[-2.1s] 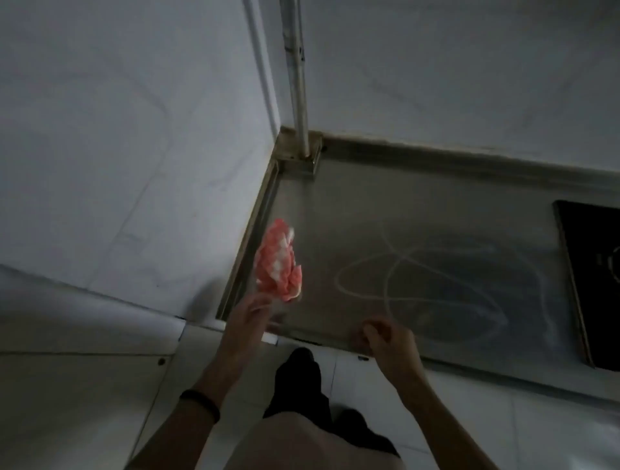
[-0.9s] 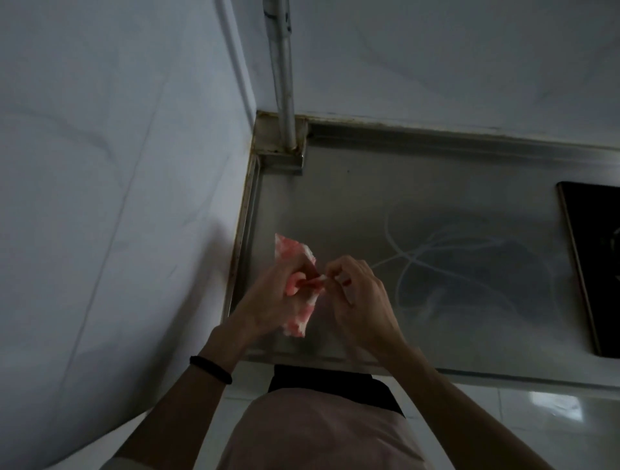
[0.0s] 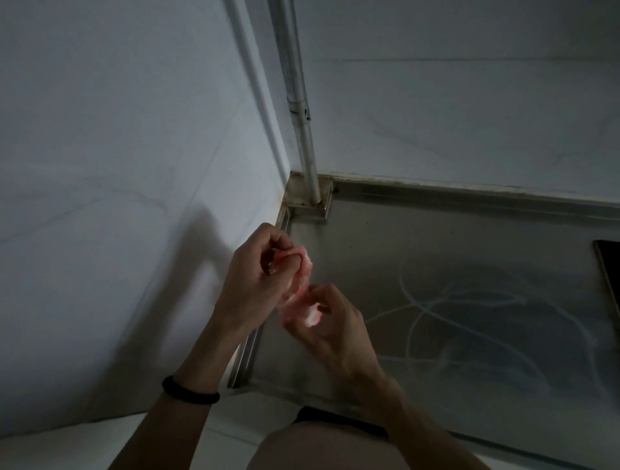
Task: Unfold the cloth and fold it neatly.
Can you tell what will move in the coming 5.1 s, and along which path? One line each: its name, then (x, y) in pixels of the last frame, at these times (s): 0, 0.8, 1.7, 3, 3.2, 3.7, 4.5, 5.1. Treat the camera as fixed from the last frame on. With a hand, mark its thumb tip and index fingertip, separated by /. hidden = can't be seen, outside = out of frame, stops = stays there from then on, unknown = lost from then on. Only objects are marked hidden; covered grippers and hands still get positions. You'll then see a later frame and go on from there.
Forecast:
pink and white checkered cloth: (297, 287) (324, 226) (415, 158) (409, 112) (391, 94) (509, 91) (440, 75) (410, 88)
left hand: (298, 255)/(293, 253) (324, 180)/(330, 165) (300, 69)/(313, 72) outside outside outside/(388, 17) outside outside
right hand: (286, 316)/(301, 300) (305, 261)/(317, 242) (475, 99)/(479, 86) outside (446, 99)/(450, 87) (536, 8)/outside (430, 203)/(404, 169) (500, 127)/(478, 111)

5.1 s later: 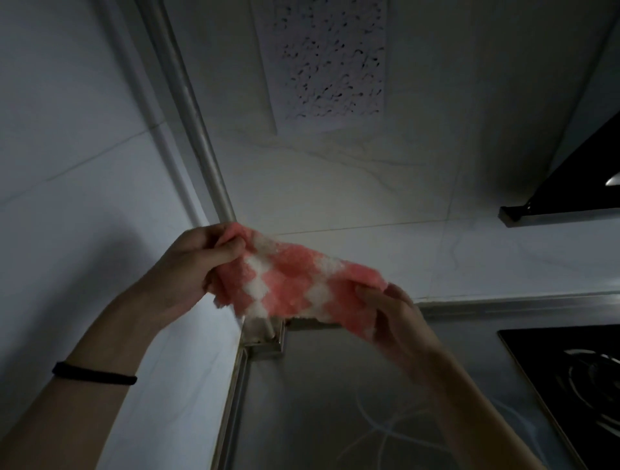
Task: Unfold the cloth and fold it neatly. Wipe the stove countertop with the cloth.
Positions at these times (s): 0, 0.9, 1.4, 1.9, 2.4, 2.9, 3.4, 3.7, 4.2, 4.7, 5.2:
pink and white checkered cloth: (295, 282) (315, 320) (312, 318) (327, 359) outside outside (325, 424) (321, 445) (298, 433) outside outside
left hand: (250, 244)/(255, 245) (309, 284)/(319, 284) (301, 294)/(316, 285) (299, 325)/(312, 330) (304, 460)/outside outside outside/(267, 460) outside/(263, 446) (265, 432)/(260, 404) (292, 416)/(288, 391) (330, 424)/(326, 392)
right hand: (352, 291)/(342, 281) (312, 275)/(311, 274) (349, 284)/(332, 273) (344, 323)/(336, 331) (344, 467)/(345, 469) outside (309, 440)/(321, 408) (305, 466)/(307, 431) (282, 455)/(278, 425) outside outside

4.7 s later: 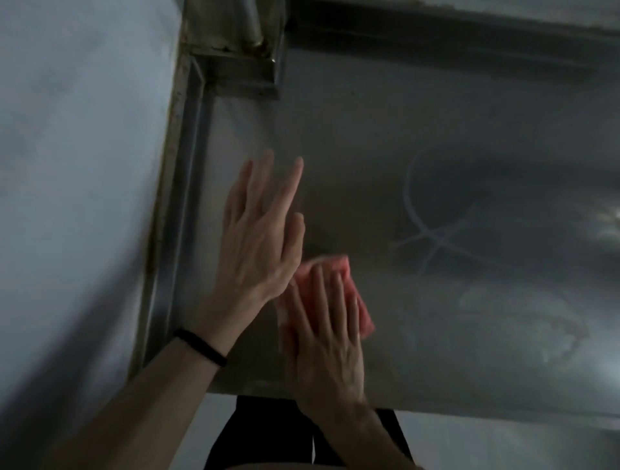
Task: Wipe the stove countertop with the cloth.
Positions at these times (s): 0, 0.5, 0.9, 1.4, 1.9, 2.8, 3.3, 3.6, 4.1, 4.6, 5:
pink and white checkered cloth: (325, 300) (490, 356) (424, 225) (423, 253) (427, 141) (444, 120) (422, 329) (443, 286) (493, 107) (485, 348) (529, 172)
left hand: (299, 208)/(290, 159) (353, 218)/(356, 171) (355, 217)/(356, 171) (355, 216)/(356, 170) (354, 217)/(354, 171) (356, 222)/(354, 173) (356, 220)/(355, 171) (354, 221)/(354, 170) (357, 220)/(356, 169) (363, 219)/(354, 172) (453, 175)/(455, 133)
right hand: (288, 322)/(295, 279) (447, 358)/(476, 326) (391, 239)/(398, 199) (390, 272)/(395, 231) (396, 160)/(397, 116) (410, 129)/(425, 88) (386, 341)/(393, 303) (400, 297)/(416, 254) (456, 117)/(473, 80) (453, 361)/(460, 328) (487, 183)/(506, 144)

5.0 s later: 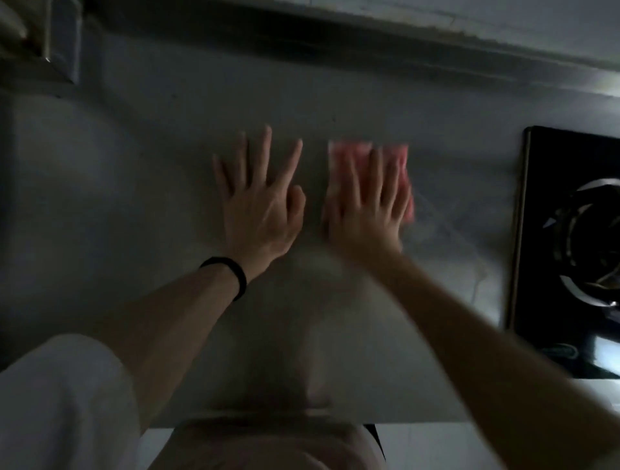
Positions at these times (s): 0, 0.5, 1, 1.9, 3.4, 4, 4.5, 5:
pink and white checkered cloth: (369, 184) (382, 224) (393, 230) (382, 329) (467, 174) (474, 258) (478, 336) (333, 374)
right hand: (329, 195)/(349, 153) (346, 239)/(362, 198) (352, 242)/(371, 200) (343, 339)/(356, 299) (430, 177)/(452, 142) (435, 267)/(451, 231) (444, 343)/(460, 307) (294, 397)/(303, 349)

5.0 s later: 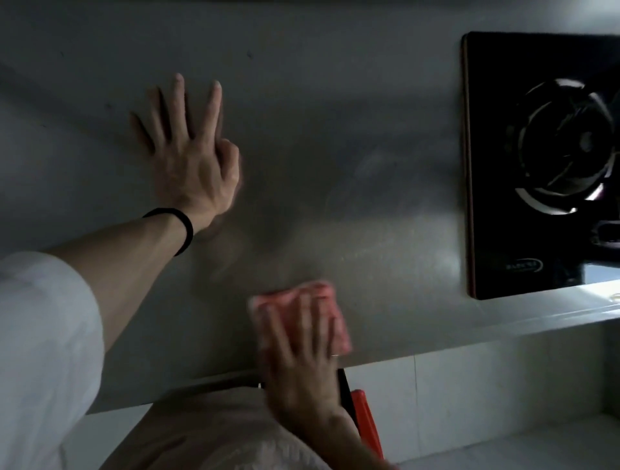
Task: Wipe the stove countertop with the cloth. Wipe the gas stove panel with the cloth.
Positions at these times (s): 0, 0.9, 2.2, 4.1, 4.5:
pink and white checkered cloth: (300, 326) (417, 174) (431, 24) hidden (505, 329)
right hand: (264, 354)/(264, 306) (384, 194)/(387, 158) (391, 31)/outside unknown

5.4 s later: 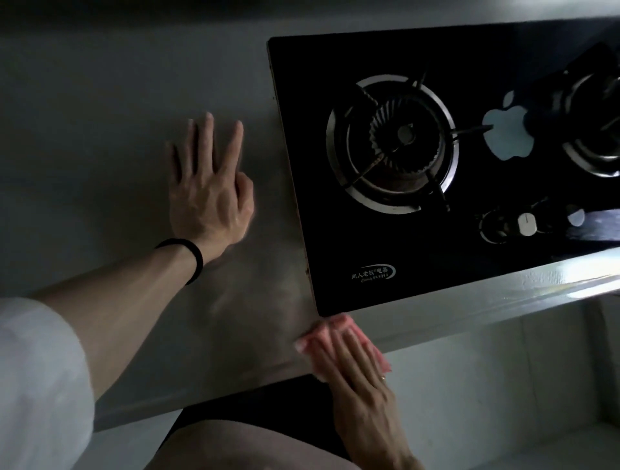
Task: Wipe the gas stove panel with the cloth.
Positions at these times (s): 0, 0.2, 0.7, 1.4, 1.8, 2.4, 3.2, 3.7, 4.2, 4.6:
pink and white checkered cloth: (342, 353) (396, 336) (310, 269) (282, 64) (292, 129) (442, 253) (456, 253) (442, 238) (493, 120) (466, 61)
left hand: (238, 173)/(233, 120) (238, 174)/(232, 122) (239, 174)/(232, 122) (239, 177)/(231, 124) (240, 176)/(231, 125) (239, 176)/(233, 122) (239, 176)/(232, 124) (239, 176)/(232, 126) (254, 163)/(236, 116) (257, 163)/(234, 117)
right hand: (345, 373)/(322, 339) (395, 367)/(386, 327) (301, 301)/(310, 250) (258, 75)/(288, 32) (273, 145)/(301, 107) (419, 256)/(464, 240) (438, 256)/(477, 242) (421, 250)/(455, 208) (462, 141)/(492, 98) (454, 84)/(458, 29)

